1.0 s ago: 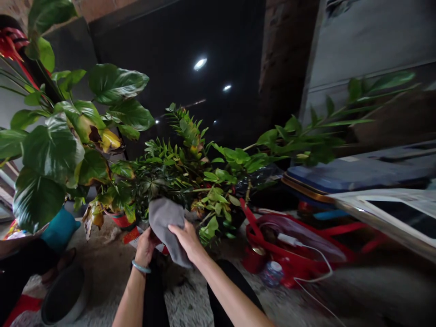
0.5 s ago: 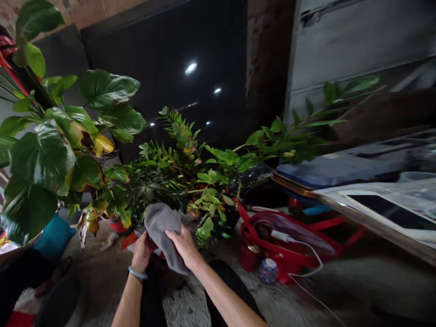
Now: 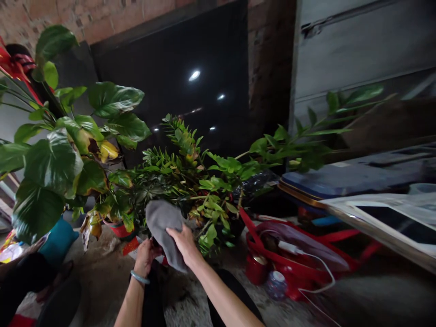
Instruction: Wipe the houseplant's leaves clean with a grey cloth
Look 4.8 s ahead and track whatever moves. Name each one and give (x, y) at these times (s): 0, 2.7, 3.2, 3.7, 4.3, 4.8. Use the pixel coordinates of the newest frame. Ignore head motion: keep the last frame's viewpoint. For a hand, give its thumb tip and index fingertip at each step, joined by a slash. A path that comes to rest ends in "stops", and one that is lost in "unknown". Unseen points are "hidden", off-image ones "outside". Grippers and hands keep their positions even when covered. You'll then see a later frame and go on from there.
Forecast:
grey cloth: (167, 231) (172, 224) (160, 240) (170, 247) (162, 220) (167, 219)
right hand: (168, 227)/(169, 220) (175, 220)/(177, 213) (164, 237)/(162, 228) (173, 243)/(171, 235) (168, 225)/(167, 217) (172, 221)/(172, 214)

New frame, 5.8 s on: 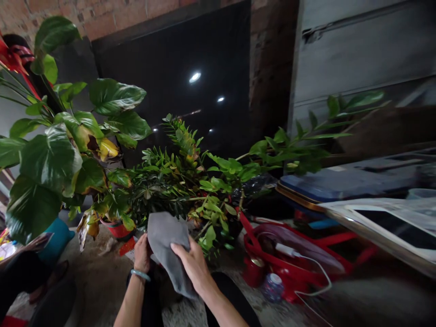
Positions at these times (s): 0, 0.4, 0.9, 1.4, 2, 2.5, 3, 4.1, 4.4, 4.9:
grey cloth: (170, 247) (174, 256) (175, 252) (157, 254) (147, 264) (142, 207) (150, 201) (168, 231) (168, 206) (163, 240)
left hand: (151, 235)/(152, 234) (153, 240)/(154, 242) (150, 236)/(149, 243) (159, 270)/(157, 258) (145, 265)/(139, 261) (144, 214)/(139, 210) (152, 206)/(148, 202) (170, 224)/(169, 220) (167, 205)/(167, 200) (164, 234)/(165, 233)
right hand: (173, 242)/(172, 233) (175, 244)/(174, 238) (178, 242)/(177, 237) (167, 282)/(160, 262) (174, 220)/(175, 216) (174, 223)/(176, 225) (179, 225)/(181, 229) (181, 227)/(183, 232) (181, 227)/(182, 231) (184, 221)/(185, 221)

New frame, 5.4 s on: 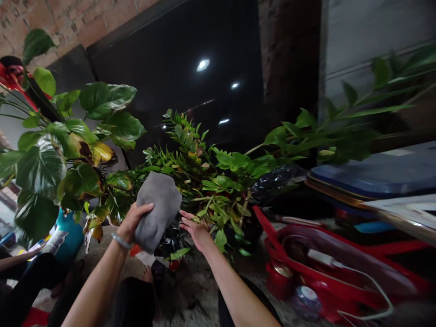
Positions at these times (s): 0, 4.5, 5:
grey cloth: (157, 209) hidden (156, 223)
right hand: (182, 219)/(180, 213) (182, 228)/(179, 231) (181, 231)/(180, 236)

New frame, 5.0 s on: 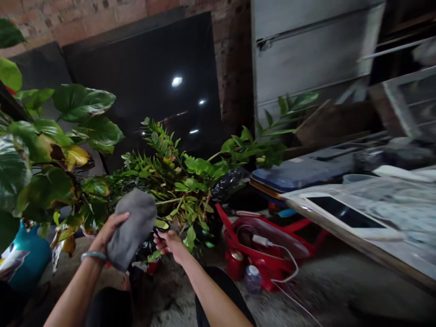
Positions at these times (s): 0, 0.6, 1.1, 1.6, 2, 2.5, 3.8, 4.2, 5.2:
grey cloth: (133, 226) (135, 266) (140, 267) (151, 278) (144, 248) (137, 262) (141, 206) (150, 212) (145, 208)
left hand: (130, 213)/(133, 214) (130, 253)/(134, 252) (123, 254)/(133, 250) (135, 264)/(141, 263) (109, 255)/(118, 255) (117, 238)/(120, 231) (134, 253)/(130, 241) (133, 251)/(130, 239) unknown
right hand: (157, 232)/(156, 237) (161, 232)/(161, 232) (136, 301)/(138, 272) (149, 298)/(154, 283) (143, 256)/(149, 245) (137, 252)/(143, 249) (141, 216)/(146, 214) (147, 217)/(154, 213) (142, 213)/(150, 210)

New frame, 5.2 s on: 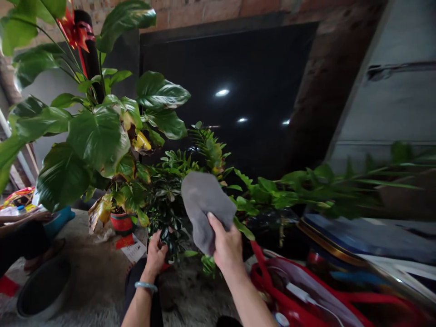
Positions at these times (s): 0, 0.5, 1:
grey cloth: (206, 207) (198, 225) (207, 222)
right hand: (207, 212)/(208, 211) (199, 228)/(198, 225) (210, 221)/(210, 217)

